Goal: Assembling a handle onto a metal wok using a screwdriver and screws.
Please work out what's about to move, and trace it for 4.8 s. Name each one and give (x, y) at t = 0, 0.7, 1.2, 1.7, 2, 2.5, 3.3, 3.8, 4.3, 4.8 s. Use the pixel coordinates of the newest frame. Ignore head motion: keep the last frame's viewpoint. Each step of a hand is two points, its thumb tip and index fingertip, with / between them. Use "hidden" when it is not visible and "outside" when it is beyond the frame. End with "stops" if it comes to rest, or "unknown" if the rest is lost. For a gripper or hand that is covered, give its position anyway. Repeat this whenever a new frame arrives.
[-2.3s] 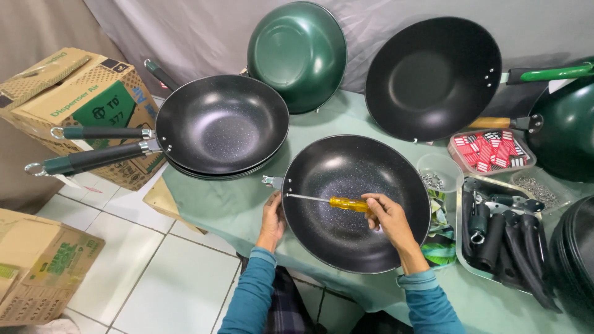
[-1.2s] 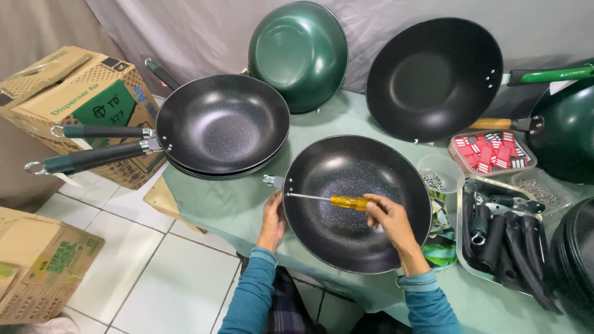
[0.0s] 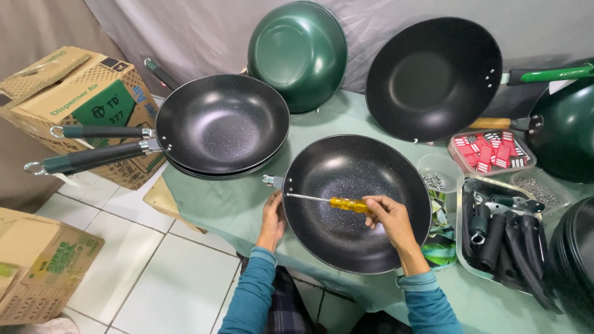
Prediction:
yellow-handled screwdriver: (337, 202) (338, 200) (338, 199) (338, 201) (339, 200) (338, 200) (337, 199) (337, 202) (340, 201) (467, 241)
left hand: (282, 192)/(283, 194) (284, 192)/(283, 194) (284, 192)/(283, 193) (284, 192)/(283, 193) (284, 192)/(284, 194) (284, 192)/(283, 194) (283, 192)/(282, 194) (282, 192)/(283, 195) (281, 207)/(273, 199) (424, 261)/(431, 257)
right hand: (369, 203)/(365, 199) (366, 207)/(365, 196) (367, 205)/(366, 195) (369, 202)/(367, 197) (369, 204)/(367, 197) (369, 202)/(366, 195) (368, 203)/(367, 194) (366, 202)/(363, 198) (368, 202)/(367, 196) (491, 272)/(493, 269)

